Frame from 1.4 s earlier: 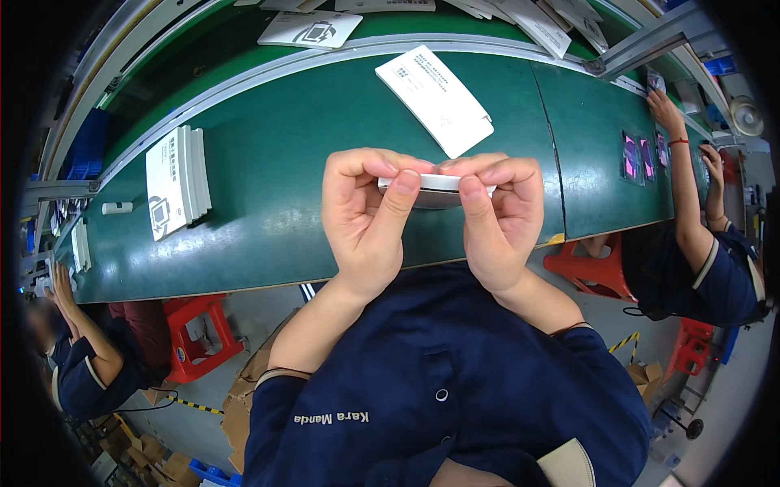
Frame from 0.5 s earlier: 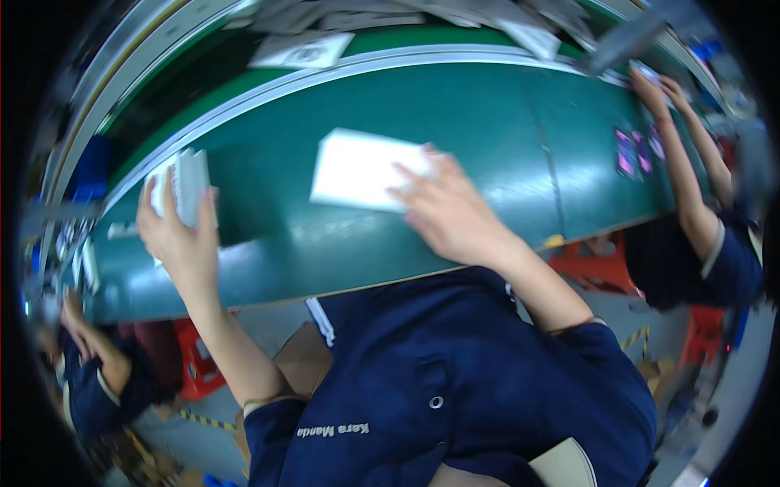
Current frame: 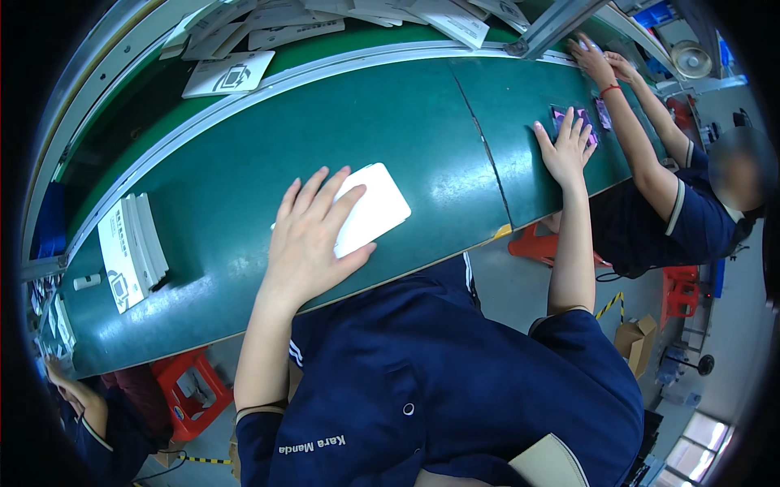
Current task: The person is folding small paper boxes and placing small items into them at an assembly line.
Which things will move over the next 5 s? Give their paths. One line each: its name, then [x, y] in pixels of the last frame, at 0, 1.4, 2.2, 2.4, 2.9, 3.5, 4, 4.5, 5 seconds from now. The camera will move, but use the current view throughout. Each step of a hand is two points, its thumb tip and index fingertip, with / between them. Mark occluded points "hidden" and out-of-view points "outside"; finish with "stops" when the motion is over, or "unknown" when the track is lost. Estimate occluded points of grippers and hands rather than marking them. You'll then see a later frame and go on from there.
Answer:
white paper box: [351, 212] [331, 235] [339, 195] [330, 200] [345, 207] [126, 248] [118, 258] stops
white paper box: hidden hidden hidden hidden hidden hidden [282, 110] [341, 213] [362, 277]
white paper box: hidden hidden hidden hidden hidden hidden [367, 63] [498, 90] [302, 82]
battery in pink wrap: [567, 124] [374, 233] hidden hidden hidden hidden hidden hidden hidden
left hand: [361, 246]/[359, 187] [342, 260]/[343, 198] [336, 184]/[292, 177] [315, 199]/[281, 177] [316, 220]/[288, 197] [119, 259]/[104, 266] [302, 207]/[268, 162] [393, 248]/[358, 184] [404, 302]/[396, 228]
right hand: [534, 125]/[571, 108] [421, 265]/[385, 226] [368, 185]/[356, 162] [352, 209]/[349, 192] [358, 221]/[385, 211] [350, 19]/outside [363, 106]/[330, 94] [539, 121]/[538, 103] [448, 161]/[472, 134]

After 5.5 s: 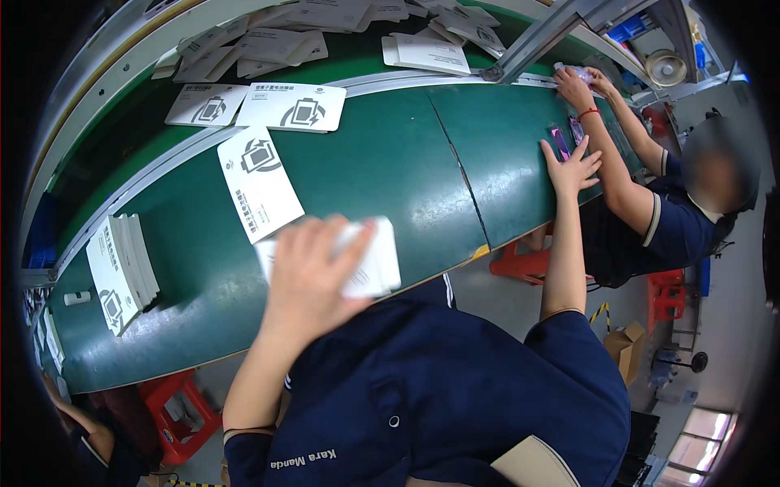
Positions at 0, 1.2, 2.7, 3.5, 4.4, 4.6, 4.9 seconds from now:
white paper box: [331, 259] [373, 220] [104, 277] stops
white paper box: [260, 183] [260, 183] [260, 183] [275, 240] [344, 252] [347, 203] [331, 223]
left hand: [366, 290]/[371, 226] [387, 270]/[363, 199] [97, 288]/[81, 280] [238, 262]/[232, 233] [362, 276]/[350, 213] [381, 242]/[318, 183] [309, 227]/[275, 225]
right hand: [546, 143]/[588, 136] [435, 219]/[443, 153] [302, 284]/[279, 233] [558, 120]/[577, 116] [397, 269]/[367, 236] [387, 233]/[355, 180] [347, 228]/[339, 217]

